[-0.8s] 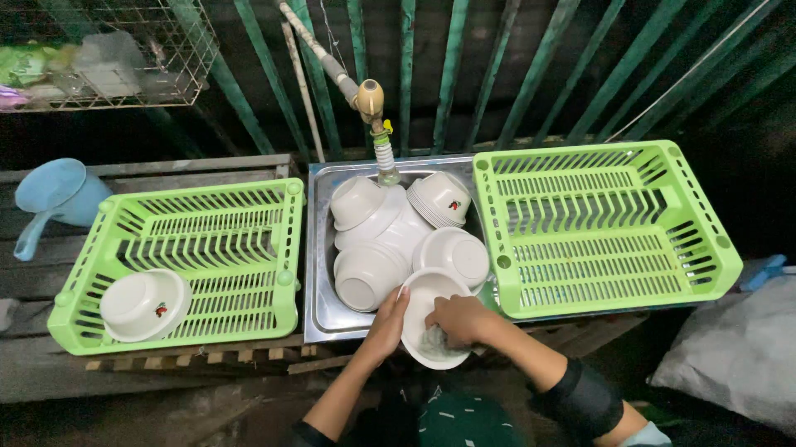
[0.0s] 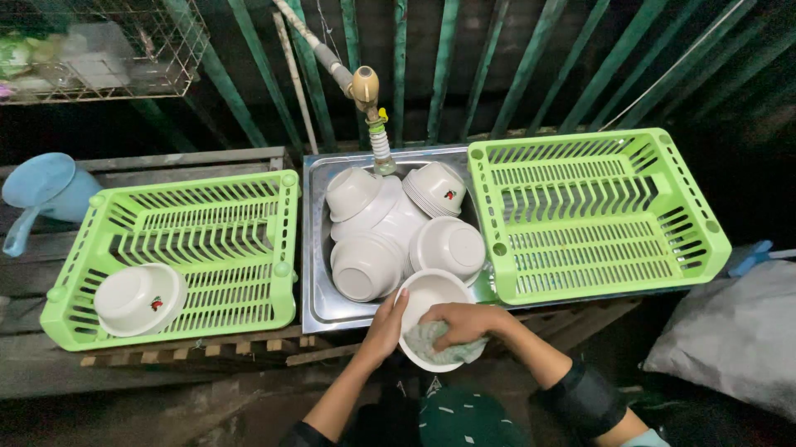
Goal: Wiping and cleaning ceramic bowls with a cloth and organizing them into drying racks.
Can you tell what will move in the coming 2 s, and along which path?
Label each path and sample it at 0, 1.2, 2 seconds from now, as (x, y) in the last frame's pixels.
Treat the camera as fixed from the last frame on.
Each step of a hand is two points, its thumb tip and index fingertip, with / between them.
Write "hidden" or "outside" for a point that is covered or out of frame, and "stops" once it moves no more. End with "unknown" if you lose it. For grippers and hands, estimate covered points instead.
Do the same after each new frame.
grey-green cloth: (442, 343) (432, 331) (423, 321)
right hand: (431, 350)/(418, 333) (445, 347)/(426, 327) (411, 347)/(413, 301)

